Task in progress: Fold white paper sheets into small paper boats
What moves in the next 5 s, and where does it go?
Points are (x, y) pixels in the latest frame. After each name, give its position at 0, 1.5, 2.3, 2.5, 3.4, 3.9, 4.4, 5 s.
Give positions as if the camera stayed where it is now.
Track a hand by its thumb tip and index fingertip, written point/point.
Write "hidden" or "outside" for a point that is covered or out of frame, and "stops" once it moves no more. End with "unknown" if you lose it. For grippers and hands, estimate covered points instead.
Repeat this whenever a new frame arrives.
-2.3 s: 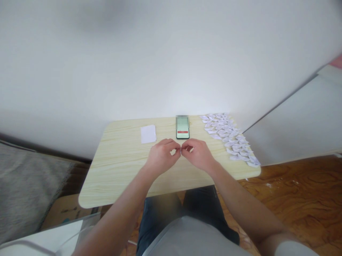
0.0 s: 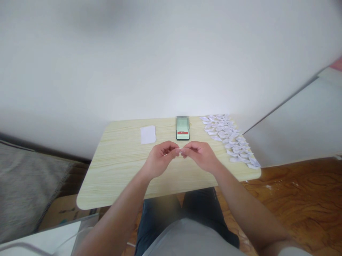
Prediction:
small folded white paper boat: (180, 152) (197, 152) (216, 140) (218, 142) (215, 146) (215, 146) hidden hidden
white square paper sheet: (148, 134) (148, 134) (148, 134) (148, 133) (146, 120) (166, 108) (181, 104) (176, 108)
left hand: (181, 150)/(181, 152) (191, 149)/(190, 149) (178, 142)/(178, 139) (155, 143)/(154, 136) (135, 120)/(136, 119) (160, 104)/(159, 103) (169, 100)/(170, 101) (169, 101)/(171, 106)
right hand: (182, 150)/(182, 154) (198, 151)/(195, 145) (220, 142)/(219, 143) (222, 141)/(222, 140) (161, 132)/(161, 125) (166, 109)/(164, 107) (183, 103)/(175, 104) (177, 106)/(172, 110)

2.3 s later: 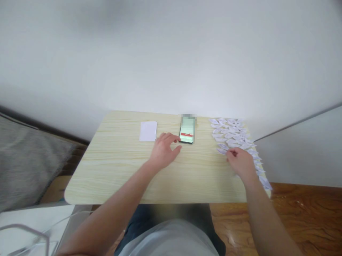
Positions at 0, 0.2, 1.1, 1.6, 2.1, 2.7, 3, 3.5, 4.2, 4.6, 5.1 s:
small folded white paper boat: (224, 151) (225, 152) (223, 161) (223, 161) hidden hidden hidden hidden hidden hidden hidden
white square paper sheet: (148, 131) (148, 130) (145, 117) (170, 109) (189, 108) (181, 113) (181, 113) (181, 116) (176, 116) (175, 108) (179, 105)
left hand: (179, 147)/(181, 142) (154, 142)/(154, 134) (132, 117)/(133, 115) (161, 103)/(160, 101) (173, 102)/(175, 102) (173, 103)/(175, 109) (171, 104)/(174, 106) (173, 107)/(176, 103) (173, 102)/(173, 106) (167, 95)/(166, 94) (175, 103)/(174, 105)
right hand: (228, 153)/(226, 153) (230, 152)/(230, 150) (161, 133)/(162, 125) (168, 111)/(166, 107) (192, 107)/(181, 107) (184, 111)/(176, 115) (182, 111)/(176, 116) (190, 105)/(186, 112) (185, 109)/(182, 119) (184, 109)/(183, 122) (186, 109)/(185, 105)

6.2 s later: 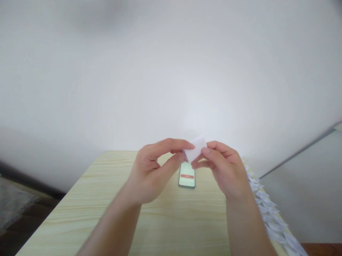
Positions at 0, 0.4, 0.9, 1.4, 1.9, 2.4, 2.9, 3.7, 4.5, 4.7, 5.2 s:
white square paper sheet: (195, 149) (191, 157) (190, 160) (189, 164) (193, 158) (198, 144) (195, 155) (176, 227) (174, 224) stops
left hand: (181, 153)/(191, 148) (190, 154)/(189, 157) (189, 155)/(187, 159) (188, 154)/(186, 162) (191, 150)/(182, 165) (189, 149)/(183, 162) (189, 157)/(192, 149) (165, 253)/(174, 241) (165, 250)/(173, 241) (165, 250)/(173, 241) (166, 254)/(176, 242)
right hand: (203, 149)/(199, 152) (196, 160)/(195, 162) (198, 159)/(196, 163) (198, 158)/(196, 164) (201, 151)/(199, 156) (205, 146)/(208, 137) (200, 154)/(202, 156) (186, 247)/(180, 249) (183, 230)/(184, 233) (183, 230)/(184, 234) (183, 227)/(184, 229)

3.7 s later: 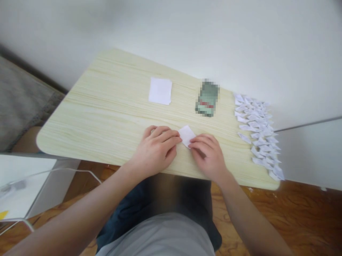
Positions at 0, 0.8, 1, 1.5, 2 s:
left hand: (175, 147)/(183, 143) (176, 145)/(183, 143) (176, 145)/(183, 143) (176, 148)/(185, 144) (179, 160)/(186, 150)
right hand: (193, 149)/(188, 148) (191, 140)/(192, 142) (191, 140)/(192, 142) (192, 138)/(192, 139) (190, 138)/(192, 139)

